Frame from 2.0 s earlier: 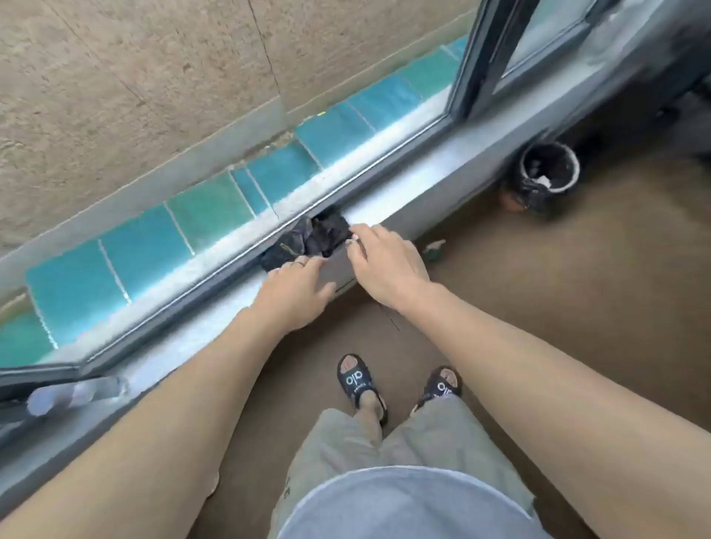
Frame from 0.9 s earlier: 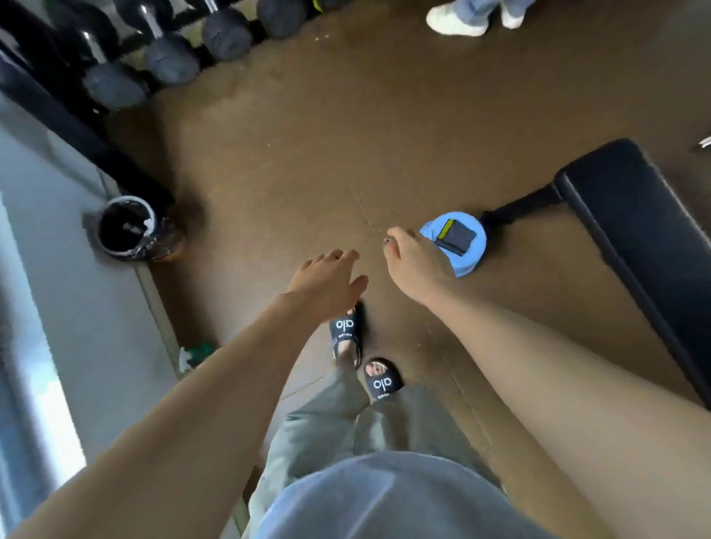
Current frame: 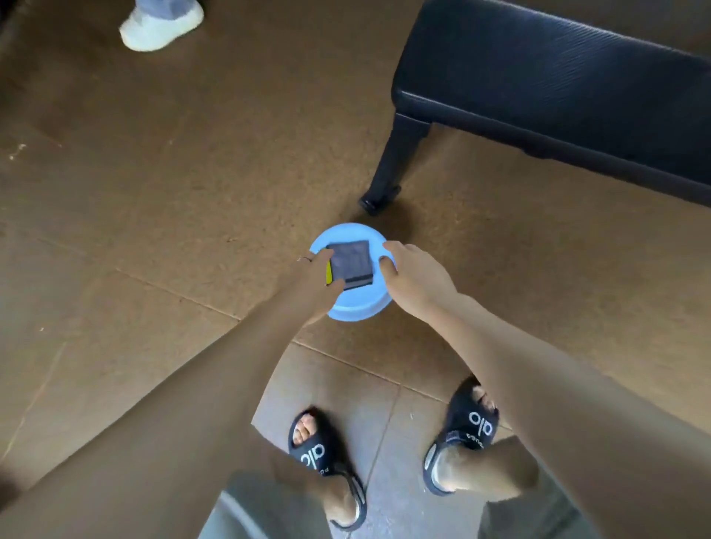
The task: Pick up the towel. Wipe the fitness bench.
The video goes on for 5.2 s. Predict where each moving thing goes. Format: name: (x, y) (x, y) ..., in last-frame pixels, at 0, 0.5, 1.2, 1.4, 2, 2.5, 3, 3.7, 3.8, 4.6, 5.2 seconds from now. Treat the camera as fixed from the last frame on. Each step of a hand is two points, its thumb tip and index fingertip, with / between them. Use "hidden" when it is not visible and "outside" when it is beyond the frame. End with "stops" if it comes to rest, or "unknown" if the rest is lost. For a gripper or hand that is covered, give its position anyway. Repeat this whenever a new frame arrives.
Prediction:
gray towel with yellow stripe: (349, 264) (349, 264) (450, 164) (473, 145) (491, 74) (501, 80) (508, 85) (516, 76) (514, 72) (515, 53) (524, 57)
left hand: (339, 278)/(327, 248) (360, 262)/(350, 239) (446, 136)/(439, 152) (463, 106)/(458, 116) (496, 36)/(479, 36) (520, 100)/(521, 72) (518, 105)/(531, 77) (530, 94)/(529, 61) (532, 89)/(529, 58) (535, 74)/(530, 45) (541, 79)/(549, 61)
right hand: (387, 256)/(387, 248) (377, 264)/(373, 254) (510, 143)/(533, 102) (529, 151)/(544, 114) (534, 141)/(545, 106) (539, 135)/(545, 104) (554, 97)/(551, 96) (554, 78)/(552, 70) (556, 75)/(553, 70) (561, 76)/(561, 60) (568, 72)/(566, 64)

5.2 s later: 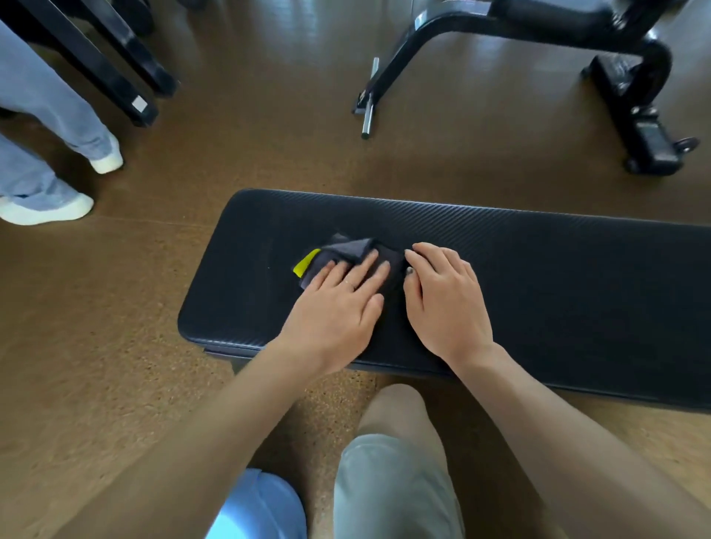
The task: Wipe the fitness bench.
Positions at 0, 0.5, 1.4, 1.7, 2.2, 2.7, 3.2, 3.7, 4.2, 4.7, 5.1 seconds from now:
gray towel with yellow stripe: (347, 267) (358, 249) (351, 275) (347, 254) (312, 289) (261, 246) (336, 205) (290, 225) (314, 239) (392, 254) (403, 246)
left hand: (378, 290)/(386, 258) (381, 247)/(383, 214) (329, 234)/(323, 195) (203, 275)/(199, 279) (202, 274)/(200, 277) (203, 274)/(202, 280) (197, 277)/(200, 279) stops
right hand: (413, 270)/(412, 254) (416, 264)/(415, 249) (389, 271)/(386, 239) (321, 272)/(319, 236) (291, 320)/(275, 287) (241, 279)/(224, 251) (322, 207)/(319, 186) (266, 247)/(266, 215) (292, 256)/(286, 227) (371, 268)/(366, 237) (384, 258)/(377, 229)

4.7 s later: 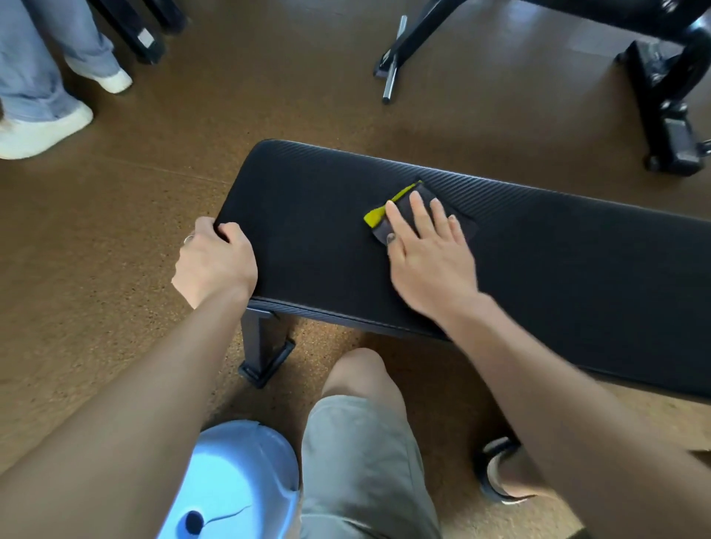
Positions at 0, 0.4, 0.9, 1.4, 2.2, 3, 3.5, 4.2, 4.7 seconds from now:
gray towel with yellow stripe: (420, 223) (431, 216) (455, 223) (343, 170) (359, 283) (233, 214) (240, 227) (278, 154) (338, 160)
left hand: (216, 224)/(213, 227) (217, 224)/(214, 226) (216, 226)/(214, 226) (217, 226)/(214, 227) (209, 225)/(218, 231) (164, 270)/(212, 253) (177, 267)/(217, 254) (173, 266)/(208, 250) (181, 263)/(212, 257)
right hand: (397, 234)/(394, 203) (411, 226)/(405, 196) (434, 234)/(429, 203) (311, 185)/(312, 156) (349, 323)/(323, 286) (199, 245)/(221, 248) (221, 251)/(208, 240) (265, 159)/(260, 146) (314, 169)/(317, 142)

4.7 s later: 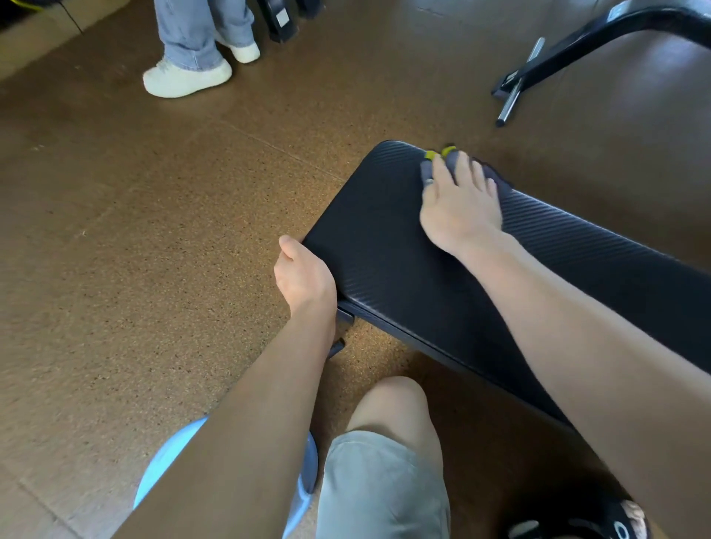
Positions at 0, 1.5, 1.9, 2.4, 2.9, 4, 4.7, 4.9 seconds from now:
gray towel with yellow stripe: (461, 178) (429, 301) (542, 269) (563, 332) (615, 395) (613, 255) (677, 328) (682, 322)
left hand: (282, 242)/(307, 243) (479, 333)/(447, 302) (587, 302)/(584, 256) (616, 378)/(604, 321) (687, 446)/(644, 366) (663, 271)/(647, 232) outside outside
right hand: (434, 181)/(442, 153) (562, 379)/(590, 301) (637, 334)/(660, 295) (654, 340)/(654, 300) outside outside outside outside

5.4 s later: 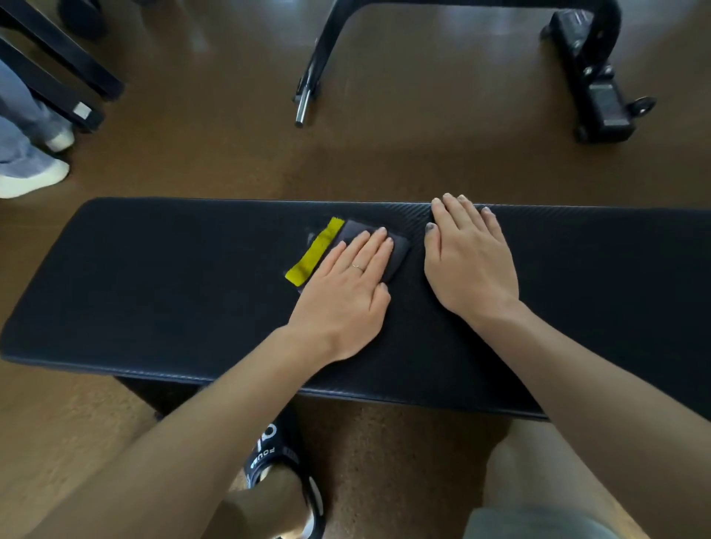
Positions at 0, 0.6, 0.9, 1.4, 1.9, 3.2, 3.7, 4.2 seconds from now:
gray towel with yellow stripe: (347, 259) (340, 280) (343, 254) (328, 322) (351, 374) (301, 349) (385, 359) (426, 342)
left hand: (383, 275)/(386, 230) (373, 303)/(381, 254) (380, 265)/(380, 224) (370, 337)/(366, 285) (401, 397)/(384, 333) (331, 381)/(327, 326) (419, 389)/(417, 329) (467, 357)/(462, 297)
right hand: (435, 223)/(441, 196) (438, 225)/(442, 198) (439, 224)/(443, 199) (426, 244)/(433, 216) (432, 267)/(434, 238) (433, 264)/(437, 235) (526, 288)/(522, 250) (527, 286)/(522, 247)

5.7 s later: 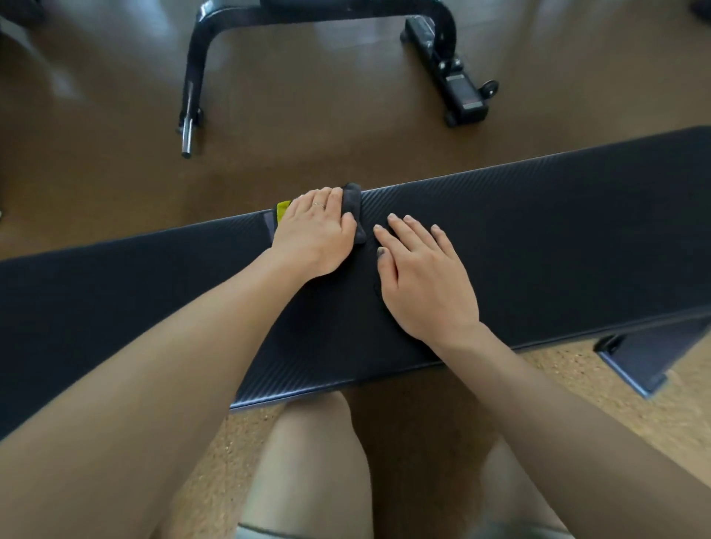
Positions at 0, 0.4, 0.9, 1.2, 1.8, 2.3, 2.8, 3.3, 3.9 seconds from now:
gray towel with yellow stripe: (317, 220) (337, 284) (355, 232) (349, 261) (386, 324) (378, 333) (363, 346) (495, 310) (499, 314)
left hand: (347, 210)/(334, 184) (373, 285)/(369, 238) (390, 236)/(385, 196) (385, 263)/(387, 221) (425, 341)/(423, 286) (416, 363)/(409, 310) (388, 382)/(395, 324) (528, 341)/(538, 285) (549, 339)/(524, 286)
right hand: (386, 248)/(382, 224) (410, 250)/(413, 223) (411, 243)/(418, 215) (409, 244)/(417, 217) (489, 261)/(490, 234) (497, 259)/(496, 238) (499, 257)/(497, 238) (584, 241)/(576, 216) (580, 246)/(572, 219)

